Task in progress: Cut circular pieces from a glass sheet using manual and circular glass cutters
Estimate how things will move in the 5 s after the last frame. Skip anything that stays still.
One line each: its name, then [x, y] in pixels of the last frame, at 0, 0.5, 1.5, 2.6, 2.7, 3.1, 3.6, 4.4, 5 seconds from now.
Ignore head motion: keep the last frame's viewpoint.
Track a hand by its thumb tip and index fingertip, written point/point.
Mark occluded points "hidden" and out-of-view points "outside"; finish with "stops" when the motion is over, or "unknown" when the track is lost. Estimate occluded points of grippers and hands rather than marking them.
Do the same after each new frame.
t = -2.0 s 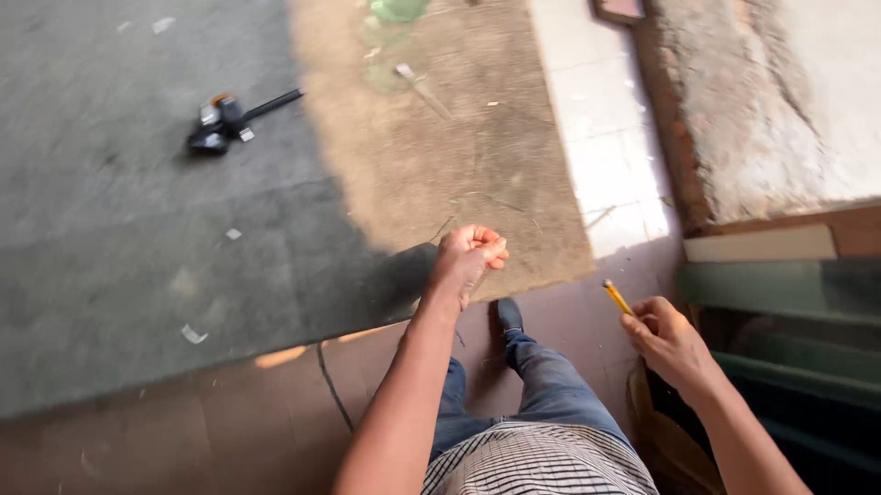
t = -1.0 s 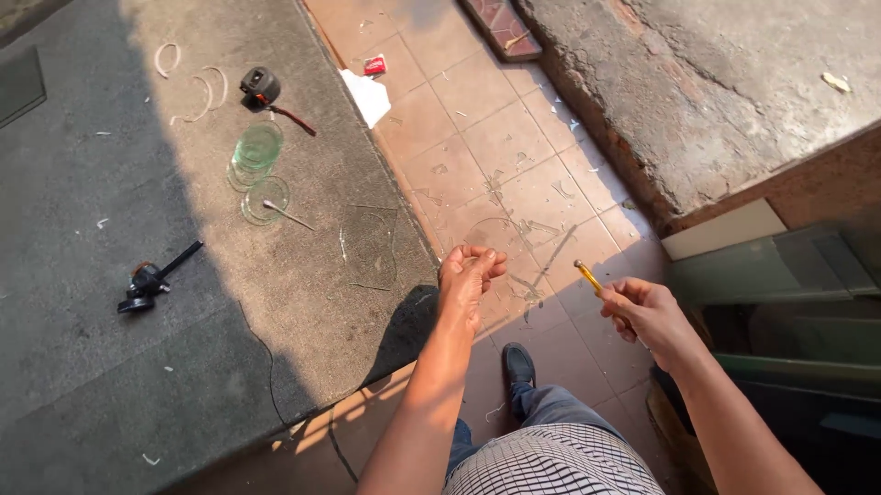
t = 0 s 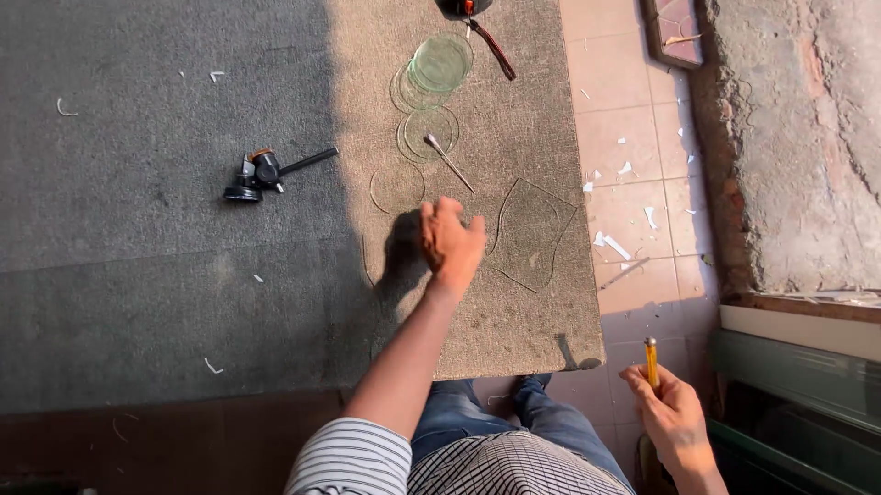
yellow-handled glass cutter: [652, 368] [667, 375] [633, 360] [554, 335] [557, 335] [588, 356] [568, 320] [537, 301] [596, 326]
clear glass piece with scored circle: [530, 234] [537, 238] [484, 317] [482, 316] [482, 313] [492, 303] [495, 324] [497, 318] [500, 328]
left hand: [477, 218]/[462, 214] [536, 231]/[511, 218] [460, 362]/[448, 360] [472, 341]/[446, 343] [477, 337]/[448, 339] [486, 311]/[456, 318] [470, 338]/[438, 345] [474, 332]/[443, 336] [493, 332]/[457, 333]
right hand: [632, 375]/[625, 380] [647, 381]/[648, 395] [594, 355]/[596, 349] [529, 328]/[537, 331] [528, 325]/[536, 326] [551, 357]/[558, 354] [537, 316]/[548, 314] [517, 294]/[523, 299] [555, 328]/[559, 315]

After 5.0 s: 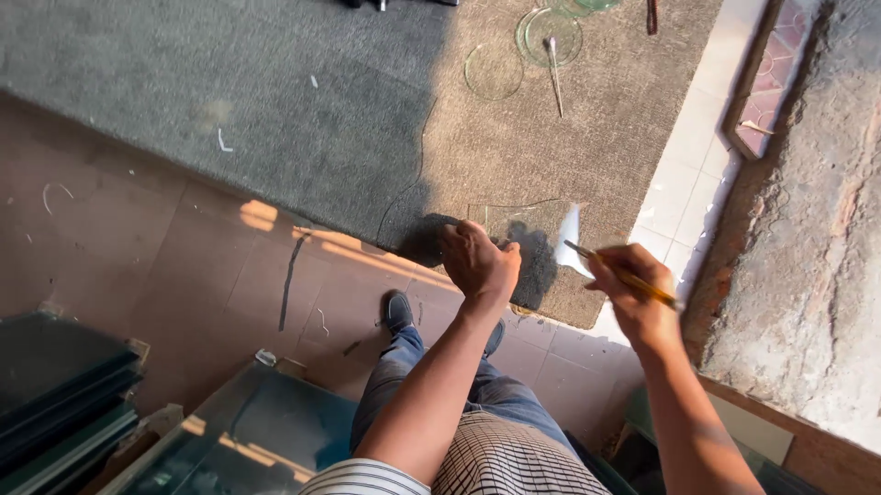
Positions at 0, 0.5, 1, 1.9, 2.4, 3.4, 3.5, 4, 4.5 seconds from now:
yellow-handled glass cutter: [625, 276] [674, 355] [691, 356] [688, 342] [644, 362] [625, 302] [614, 306] [597, 291] [574, 292]
clear glass piece with scored circle: [523, 247] [553, 238] [638, 277] [659, 292] [652, 291] [534, 226] stops
left hand: [512, 250]/[479, 235] [573, 261]/[563, 257] [622, 279]/[611, 276] [645, 304]/[631, 301] [640, 295]/[629, 291] [490, 241]/[470, 253] [479, 252]/[462, 251] stops
right hand: [585, 262]/[593, 255] [676, 363]/[666, 362] [697, 367]/[688, 374] [693, 346]/[686, 336] [649, 362]/[638, 357] [599, 290]/[593, 288] [589, 291]/[588, 289] [574, 273]/[574, 267] [561, 272]/[567, 274]

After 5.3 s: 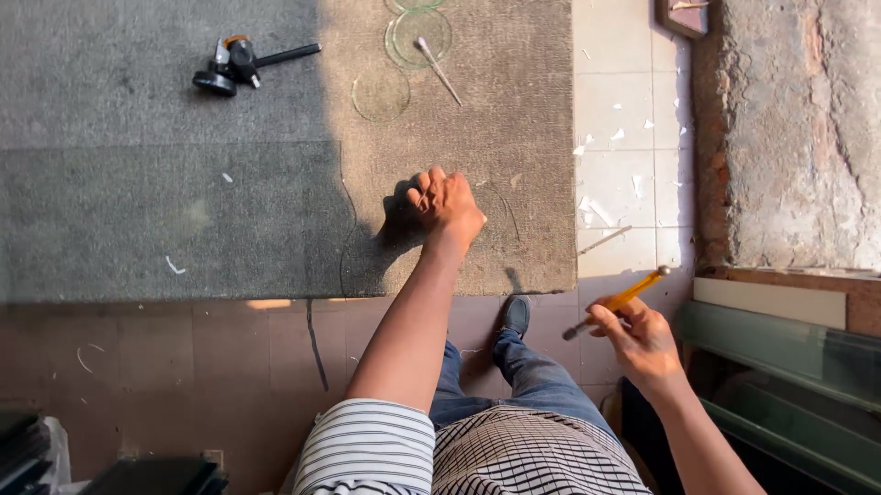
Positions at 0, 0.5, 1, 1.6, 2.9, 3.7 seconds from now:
yellow-handled glass cutter: [619, 301] [663, 313] [677, 323] [714, 289] [757, 291] [603, 241]
clear glass piece with scored circle: [482, 217] [489, 219] [484, 236] [613, 223] [669, 197] [347, 99]
left hand: [465, 209]/[458, 189] [494, 227]/[459, 185] [479, 237]/[474, 234] [621, 223]/[605, 222] [670, 204]/[649, 200] [361, 107]/[352, 99]
right hand: [590, 309]/[588, 310] [683, 315]/[655, 304] [682, 315]/[671, 323] [745, 286]/[716, 279] [789, 294]/[762, 285] [597, 252]/[596, 235]

